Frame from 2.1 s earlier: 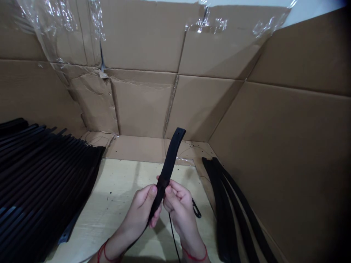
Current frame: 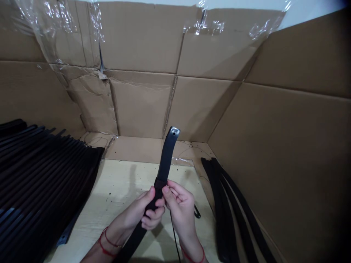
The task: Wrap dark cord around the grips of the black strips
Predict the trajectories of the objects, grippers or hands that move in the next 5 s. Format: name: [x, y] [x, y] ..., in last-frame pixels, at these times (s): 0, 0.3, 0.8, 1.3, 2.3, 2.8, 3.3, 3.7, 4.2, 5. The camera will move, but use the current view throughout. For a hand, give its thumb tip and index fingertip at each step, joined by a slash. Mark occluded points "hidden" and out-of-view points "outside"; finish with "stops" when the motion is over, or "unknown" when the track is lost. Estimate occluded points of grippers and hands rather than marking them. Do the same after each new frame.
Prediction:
dark cord: [173, 230] [174, 224] [169, 226] [174, 237] [170, 228] [173, 235] [158, 188] [170, 230] [170, 237] [168, 225]
left hand: [156, 184]/[159, 206] [157, 185]/[161, 218] [154, 183]/[155, 211] [158, 191]/[161, 191] [154, 187]/[157, 198] [152, 186]/[155, 209] [152, 185]/[152, 212] [153, 187]/[158, 205] [157, 194]/[158, 185] [153, 185]/[164, 187]
right hand: [162, 184]/[160, 183] [163, 188]/[159, 199] [160, 190]/[150, 184] [159, 184]/[155, 183] [154, 188]/[152, 183] [155, 190]/[155, 197] [158, 188]/[159, 198] [160, 185]/[156, 192] [156, 184]/[155, 182] [160, 191]/[153, 182]

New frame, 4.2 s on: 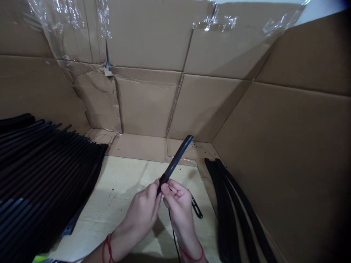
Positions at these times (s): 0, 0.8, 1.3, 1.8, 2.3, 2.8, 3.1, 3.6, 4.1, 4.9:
curved black strip: [160, 188] [156, 194] [159, 192] [159, 196] [159, 192] [157, 196] [161, 194] [161, 200] [162, 202] [159, 200]
dark cord: [174, 235] [172, 224] [176, 226] [176, 225] [178, 226] [174, 227] [176, 226] [181, 235] [168, 190] [176, 229]
left hand: [161, 192]/[161, 184] [157, 183]/[167, 185] [162, 190]/[161, 202] [159, 183]/[164, 204] [164, 192]/[164, 185] [160, 182]/[164, 191] [163, 185]/[166, 190] [161, 188]/[166, 206] [162, 189]/[164, 215] [157, 180]/[161, 221]
right hand: [160, 182]/[159, 181] [164, 189]/[158, 180] [164, 186]/[161, 181] [165, 188]/[160, 190] [165, 186]/[163, 178] [166, 189]/[157, 185] [165, 184]/[161, 178] [166, 189]/[165, 195] [169, 189]/[169, 197] [165, 192]/[157, 189]

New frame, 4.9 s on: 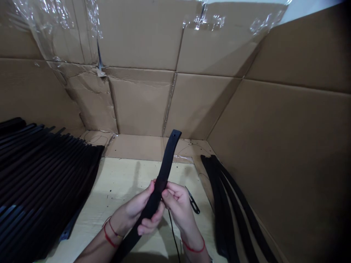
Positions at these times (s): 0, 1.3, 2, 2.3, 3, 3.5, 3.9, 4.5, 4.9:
dark cord: [172, 225] [177, 242] [178, 224] [176, 227] [179, 238] [173, 227] [176, 238] [173, 230] [176, 226]
left hand: [153, 179]/[158, 218] [158, 185]/[160, 202] [158, 183]/[161, 201] [162, 184]/[165, 206] [155, 183]/[156, 210] [154, 185]/[158, 203] [157, 187]/[157, 211] [156, 197]/[161, 209] [159, 185]/[158, 204]
right hand: [161, 190]/[153, 187] [160, 187]/[156, 195] [165, 189]/[159, 190] [166, 196]/[159, 181] [160, 189]/[159, 198] [164, 188]/[154, 184] [164, 193]/[155, 186] [162, 190]/[156, 196] [164, 189]/[157, 186]

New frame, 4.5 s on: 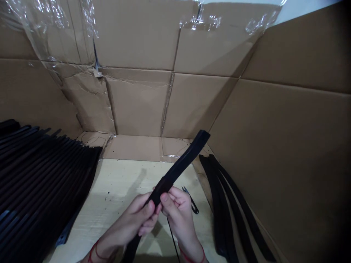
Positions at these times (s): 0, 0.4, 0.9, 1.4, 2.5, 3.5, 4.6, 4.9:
dark cord: [172, 232] [174, 228] [174, 229] [182, 249] [175, 235] [157, 188] [155, 183] [168, 194]
left hand: [154, 198]/[160, 211] [157, 186]/[156, 206] [161, 197]/[161, 205] [156, 187]/[160, 210] [148, 187]/[151, 209] [149, 189]/[149, 214] [152, 166]/[160, 197] [156, 169]/[157, 200]
right hand: [160, 191]/[154, 197] [162, 190]/[155, 187] [159, 192]/[153, 185] [160, 190]/[157, 202] [158, 197]/[154, 194] [157, 195]/[159, 199] [155, 185]/[153, 188] [158, 187]/[157, 194]

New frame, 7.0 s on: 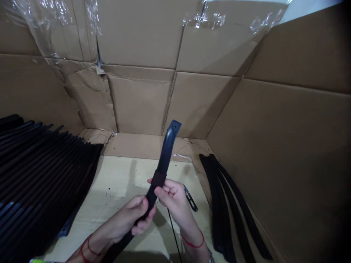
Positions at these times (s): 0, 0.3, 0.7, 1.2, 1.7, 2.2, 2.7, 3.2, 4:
dark cord: [172, 225] [168, 225] [168, 236] [168, 235] [164, 225] [166, 224] [170, 225] [170, 229] [172, 234]
left hand: [150, 195]/[150, 212] [144, 193]/[150, 222] [145, 200]/[148, 218] [147, 198]/[147, 210] [154, 213]/[152, 219] [150, 193]/[144, 203] [150, 199]/[147, 218] [150, 195]/[149, 208] [156, 202]/[151, 214]
right hand: [154, 185]/[148, 183] [152, 192]/[145, 189] [156, 193]/[161, 208] [156, 190]/[154, 196] [155, 193]/[148, 189] [159, 188]/[152, 187] [155, 191]/[151, 197] [157, 190]/[157, 197] [155, 190]/[152, 196]

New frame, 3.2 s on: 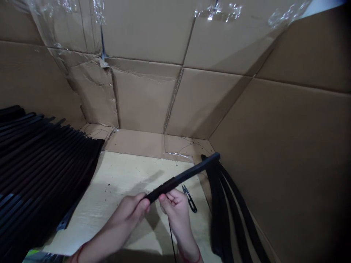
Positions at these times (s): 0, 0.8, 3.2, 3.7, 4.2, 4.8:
curved black strip: [154, 195] [155, 196] [132, 172] [136, 176] [145, 180] [148, 178]
dark cord: [171, 230] [172, 235] hidden hidden [144, 220] [163, 224]
left hand: [151, 193]/[148, 207] [156, 202]/[150, 213] [131, 162]/[135, 182] [136, 164]/[132, 188] [146, 172]/[146, 193] [148, 174]/[147, 194]

